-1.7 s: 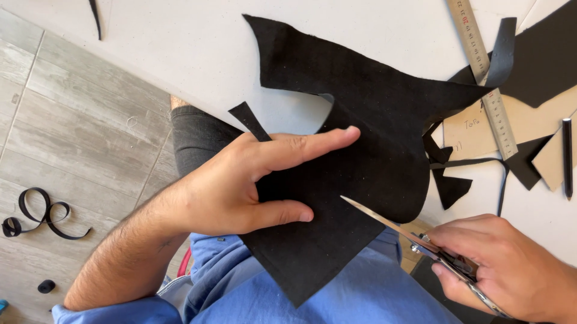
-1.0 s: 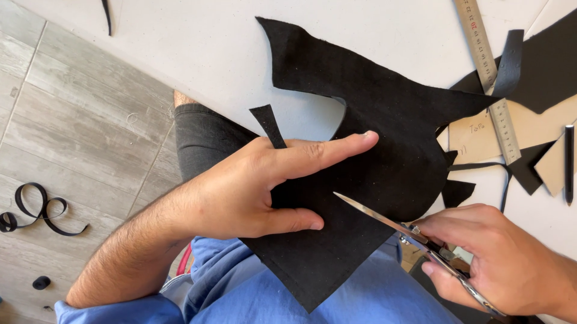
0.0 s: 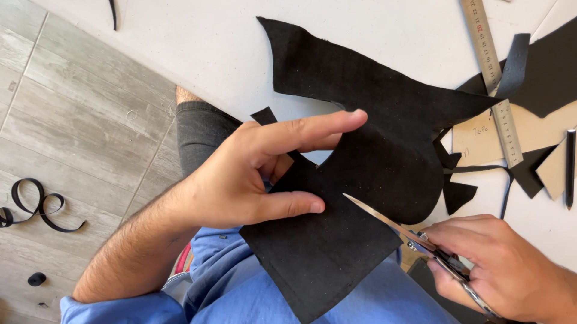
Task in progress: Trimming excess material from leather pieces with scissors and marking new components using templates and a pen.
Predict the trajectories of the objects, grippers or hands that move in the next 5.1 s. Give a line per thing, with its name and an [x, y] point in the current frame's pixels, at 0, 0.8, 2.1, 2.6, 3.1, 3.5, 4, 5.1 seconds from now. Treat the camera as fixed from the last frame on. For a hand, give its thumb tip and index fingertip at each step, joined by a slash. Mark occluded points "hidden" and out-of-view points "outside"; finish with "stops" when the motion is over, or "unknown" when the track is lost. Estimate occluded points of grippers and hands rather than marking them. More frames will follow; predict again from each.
large metal scissors: [424, 245] [413, 238] [404, 227] [411, 225] [407, 218] [405, 221] [406, 222] [400, 216]
large irregular black leather sheet: [383, 112] [383, 110] [374, 102] [373, 98] [375, 98] [375, 97] [375, 96] [373, 89]
squarish black leather piece: [316, 245] [318, 248] [333, 199] [322, 231] [319, 229] [315, 230] [314, 231] [316, 238]
left hand: [326, 207]/[350, 123] [326, 220]/[364, 158] [317, 171]/[264, 71] [322, 170]/[228, 62] [320, 170]/[236, 64] [318, 171]/[239, 67] [320, 176]/[245, 69] [327, 189]/[248, 76]
right hand: [424, 258]/[418, 248] [417, 258]/[403, 234] [403, 244]/[399, 242] [402, 238]/[407, 234] [402, 238]/[396, 216] [409, 231]/[402, 222] [405, 235]/[405, 222] [398, 228]/[399, 217]

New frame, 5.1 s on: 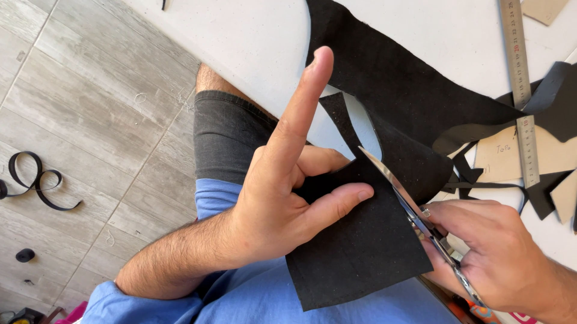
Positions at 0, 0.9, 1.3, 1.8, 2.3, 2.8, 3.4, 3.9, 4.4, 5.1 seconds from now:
large metal scissors: [424, 225] [418, 208] [420, 139] outside outside [529, 231] [395, 276] [413, 264] [412, 262] [403, 257]
large irregular black leather sheet: [408, 97] [403, 87] [403, 62] stops
squarish black leather piece: [359, 238] [358, 238] [350, 161] [361, 199] [433, 231] [415, 200] [397, 207] [400, 202] stops
left hand: [368, 190]/[308, 70] [377, 181]/[267, 47] [354, 107]/outside [401, 170]/outside [366, 266]/[380, 137] [424, 264]/[419, 226] [380, 244]/[389, 204] [383, 238]/[393, 201] stops
right hand: [421, 237]/[422, 226] [412, 224]/[412, 208] [411, 170]/[408, 156] [510, 197]/[500, 150] [494, 241]/[508, 191] [445, 241]/[472, 208] [382, 305]/[379, 280] [396, 288]/[396, 267] [395, 283]/[395, 264] [394, 276]/[396, 273]

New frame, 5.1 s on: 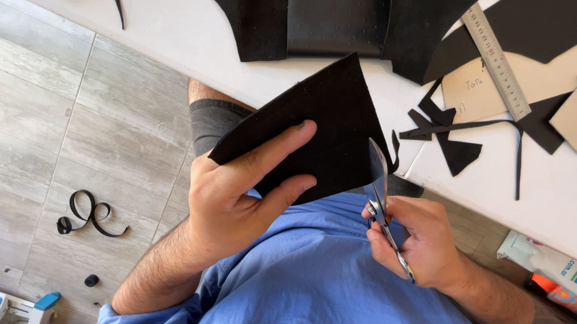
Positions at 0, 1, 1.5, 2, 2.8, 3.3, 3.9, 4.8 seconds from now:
large metal scissors: [378, 209] [381, 212] [380, 212] [379, 216] [387, 212] [400, 206] [389, 172] [391, 215]
squarish black leather piece: [316, 135] [327, 150] [329, 150] [329, 153] [341, 161] [346, 146] [407, 85] [390, 117]
left hand: [314, 174]/[304, 130] [322, 186]/[317, 139] [322, 186]/[318, 142] [320, 189]/[317, 142] [327, 193]/[330, 149] [318, 198]/[250, 88] [373, 154]/[357, 82] [360, 170]/[354, 97]
right hand: [371, 227]/[374, 226] [369, 229]/[365, 216] [369, 224]/[370, 221] [366, 228]/[361, 219] [369, 218]/[379, 227] [366, 214]/[376, 227] [360, 192]/[367, 196] [379, 235]/[377, 229]

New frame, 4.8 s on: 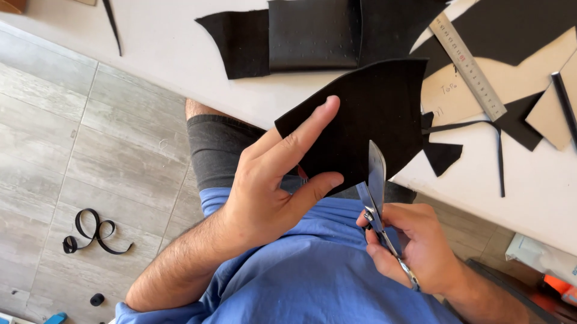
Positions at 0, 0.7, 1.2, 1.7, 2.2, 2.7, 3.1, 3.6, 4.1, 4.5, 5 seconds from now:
large metal scissors: [375, 216] [375, 214] [374, 212] [374, 217] [372, 220] [369, 224] [367, 211] [369, 212] [372, 216] [366, 210] [368, 206]
squarish black leather piece: [361, 124] [361, 134] [365, 134] [363, 136] [361, 135] [351, 134] [353, 137] [351, 135] [351, 144] [357, 140] [364, 148]
left hand: [339, 174]/[325, 108] [340, 179]/[331, 116] [341, 180]/[335, 119] [338, 181]/[331, 119] [334, 180]/[327, 120] [336, 169]/[311, 102] [342, 172]/[317, 98] [341, 173]/[314, 96] [333, 173]/[287, 85] [330, 150]/[309, 184] [339, 159]/[313, 183]
right hand: [365, 236]/[363, 230] [367, 234]/[365, 226] [367, 233]/[365, 223] [367, 235]/[367, 227] [367, 238]/[366, 234] [359, 241]/[358, 233] [358, 231]/[369, 233] [361, 229]/[358, 223] [363, 230]/[363, 229] [354, 226]/[358, 225] [354, 226]/[359, 229]

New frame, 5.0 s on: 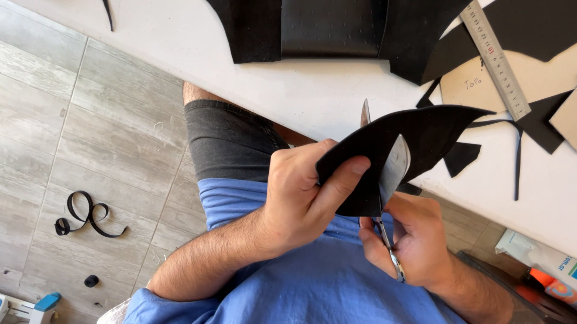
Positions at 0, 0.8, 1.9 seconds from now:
squarish black leather piece: [388, 148] [382, 156] [374, 163]
left hand: [359, 160]/[328, 184] [354, 158]/[322, 185] [347, 160]/[351, 145]
right hand: [366, 228]/[370, 231] [366, 227]/[378, 233] [364, 223]/[387, 228]

